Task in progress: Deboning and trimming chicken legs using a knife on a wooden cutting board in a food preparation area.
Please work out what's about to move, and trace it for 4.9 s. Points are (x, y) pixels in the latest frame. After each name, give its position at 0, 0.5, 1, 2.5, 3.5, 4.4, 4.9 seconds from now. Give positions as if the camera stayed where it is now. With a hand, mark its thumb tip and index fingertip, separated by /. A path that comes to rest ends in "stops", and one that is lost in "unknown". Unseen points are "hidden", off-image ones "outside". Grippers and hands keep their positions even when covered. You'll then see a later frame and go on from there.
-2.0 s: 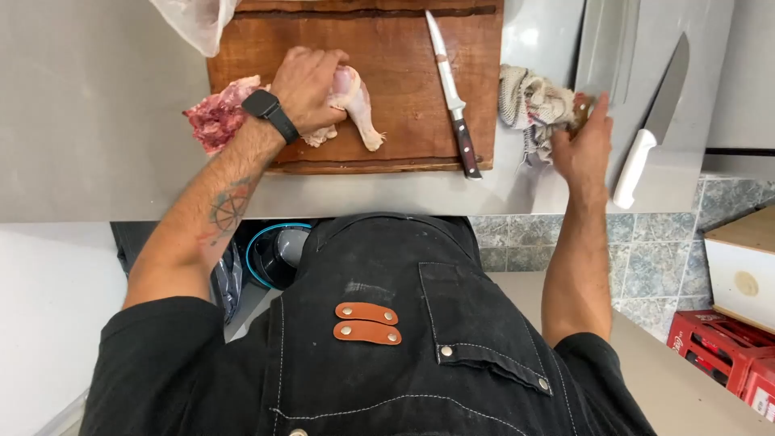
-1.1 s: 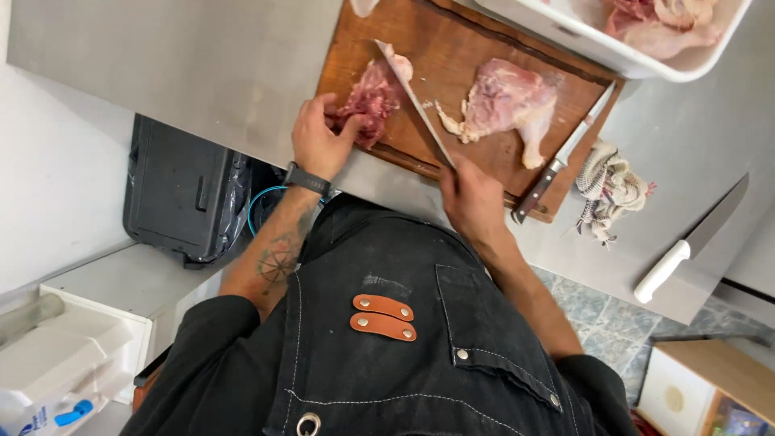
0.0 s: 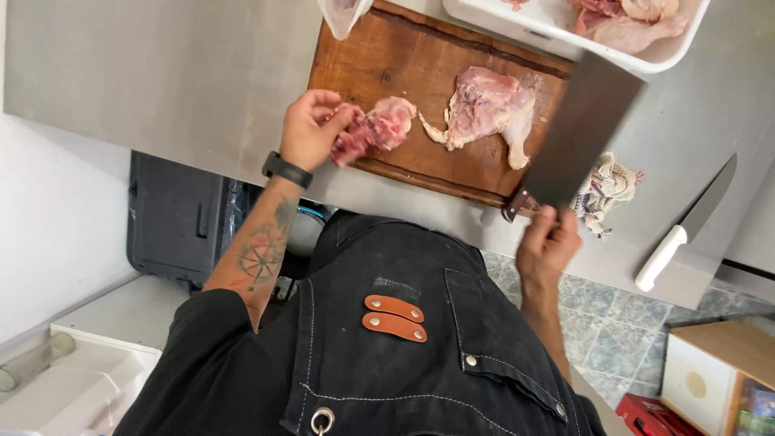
cleaver with wooden handle: (581, 136) (642, 180) (640, 197) stops
boning knife with dark handle: (518, 200) (518, 200) (518, 200) (518, 200) (550, 149) (548, 160) (422, 160)
raw chicken leg: (492, 109) (492, 109) (492, 109) (492, 109) (484, 138) (472, 115) (469, 123)
red chicken backbone piece: (373, 128) (387, 120) (308, 20) hidden hidden hidden hidden
strip of chicken skin: (432, 130) (432, 130) (432, 130) (432, 130) hidden (418, 155) (404, 165)
left hand: (356, 116)/(342, 98) (367, 143)/(353, 109) (330, 44)/outside (305, 30)/outside (485, 129)/(487, 124) (422, 160)/(403, 166) (401, 170)/(394, 189)
right hand: (548, 209)/(537, 212) (600, 222)/(627, 218) (410, 13)/outside (517, 38)/(523, 61) (511, 194)/(536, 173) (528, 199)/(554, 165) (454, 225)/(446, 186)

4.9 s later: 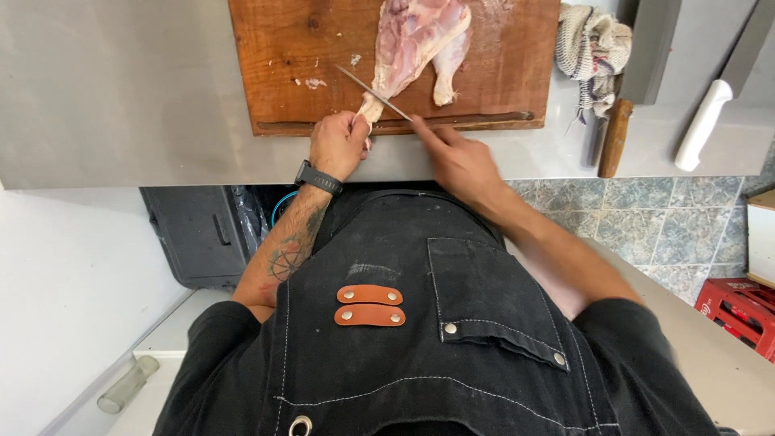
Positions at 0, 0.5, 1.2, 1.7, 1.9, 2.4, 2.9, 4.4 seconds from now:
boning knife with dark handle: (385, 101) (458, 118) (526, 97) (545, 94) (492, 102) (418, 127) (369, 143) (336, 135)
raw chicken leg: (421, 39) (423, 35) (412, 35) (393, 42) (386, 57) (377, 72) stops
left hand: (368, 120)/(367, 143) outside/(205, 5) (440, 99)/(432, 96) (381, 106)/(365, 106) (365, 124)/(354, 127) (308, 104)/(300, 115) (287, 135)/(291, 141) (318, 104)/(303, 98)
right hand: (444, 161)/(419, 121) (487, 175)/(489, 141) (518, 154)/(524, 134) (528, 148)/(536, 125) (494, 155)/(501, 128) (446, 166)/(440, 140) (413, 173)/(402, 150) (397, 162)/(376, 137)

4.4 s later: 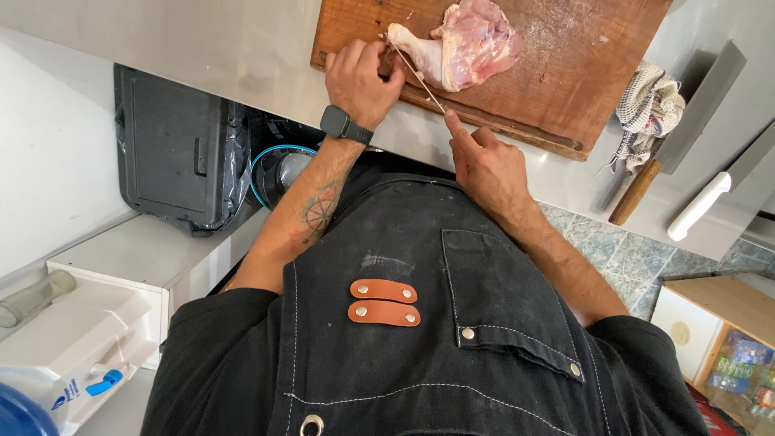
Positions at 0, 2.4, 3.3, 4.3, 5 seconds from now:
boning knife with dark handle: (430, 93) (503, 118) (524, 140) (498, 121) (528, 114)
raw chicken leg: (466, 48) (466, 48) (466, 48) (481, 46) (488, 50)
left hand: (394, 58)/(383, 46) outside (415, 31)/(414, 16) (431, 19)/(426, 24) (384, 48)/(379, 42)
right hand: (455, 146)/(449, 114) (510, 176)/(520, 151) (517, 190)/(534, 170) (505, 180)/(517, 156) (524, 170)/(540, 146)

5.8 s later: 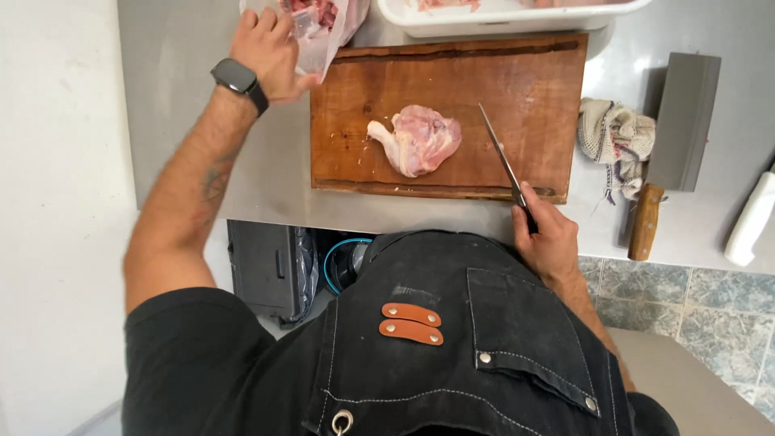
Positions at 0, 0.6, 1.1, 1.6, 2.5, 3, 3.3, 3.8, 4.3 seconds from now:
boning knife with dark handle: (504, 160) (538, 137) (526, 126) (534, 126) (559, 108) (578, 89) (509, 100) stops
raw chicken leg: (419, 140) (419, 140) (419, 133) outside outside hidden hidden hidden hidden
chicken hindquarters with two legs: hidden hidden hidden outside outside outside (450, 110) (419, 129) (413, 116)
left hand: (321, 73)/(290, 39) (314, 82)/(285, 74) (407, 159)/(383, 147) outside outside (385, 16)/outside (399, 118)/(409, 97) (426, 164)/(429, 97) (408, 173)/(416, 95)
right hand: (518, 207)/(524, 182) (543, 182)/(559, 155) (525, 178)/(548, 145) (525, 179)/(548, 147) (546, 159)/(561, 147) (557, 132)/(579, 95) (498, 114)/(489, 108) (440, 152)/(445, 124) (434, 146)/(436, 133)

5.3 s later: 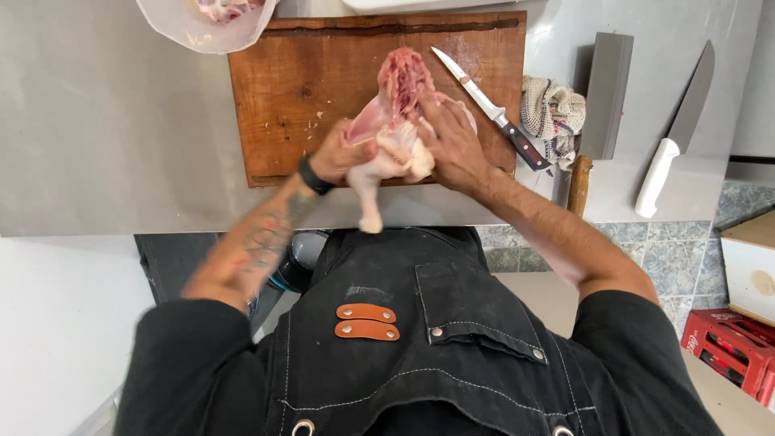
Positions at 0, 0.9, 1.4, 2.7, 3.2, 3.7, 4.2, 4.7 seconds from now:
boning knife with dark handle: (492, 110) (492, 110) (492, 110) (501, 135) (580, 132) (565, 151) (429, 150) (412, 119)
chicken hindquarters with two legs: (400, 124) (387, 97) (386, 93) (391, 91) (391, 95) (390, 96) (380, 107) (378, 111)
striped kitchen cloth: (552, 115) (549, 102) (570, 143) stops
left hand: (392, 145)/(387, 139) (392, 148)/(379, 123) (393, 156)/(380, 121) (394, 147)/(384, 117) (393, 142)/(377, 133) (387, 139)/(371, 130) (368, 149)/(371, 119) (364, 158)/(349, 131)
right hand: (409, 146)/(405, 114) (544, 123)/(545, 120) (590, 167)/(616, 135) (511, 164)/(508, 168) (561, 172)/(582, 150) (560, 189)/(558, 173) (429, 196)/(443, 158) (418, 181)/(423, 142)

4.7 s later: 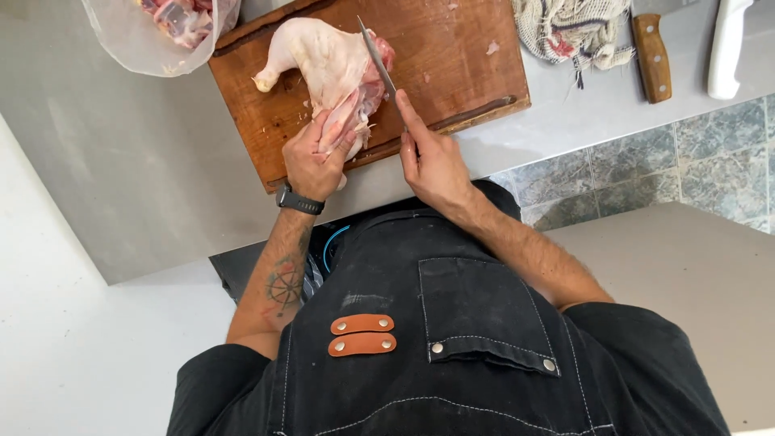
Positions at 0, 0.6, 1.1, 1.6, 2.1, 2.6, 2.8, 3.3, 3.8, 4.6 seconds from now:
boning knife with dark handle: (383, 73) (392, 99) (379, 100) (378, 122) (376, 108) (376, 114) (380, 127) (379, 124) (376, 115) (375, 123)
left hand: (353, 132)/(331, 109) (352, 131)/(333, 113) (353, 136)/(336, 116) (349, 133)/(335, 115) (343, 135)/(331, 117) (347, 134)/(335, 118) (347, 132)/(336, 116) (342, 134)/(333, 114) (338, 133)/(327, 106) (336, 139)/(324, 110)
right hand: (409, 138)/(398, 92) (421, 162)/(408, 120) (408, 158)/(395, 119) (401, 179)/(389, 142) (406, 168)/(388, 131) (402, 175)/(389, 136) (409, 186)/(393, 145) (415, 185)/(394, 145) (411, 173)/(392, 132) (414, 179)/(390, 138)

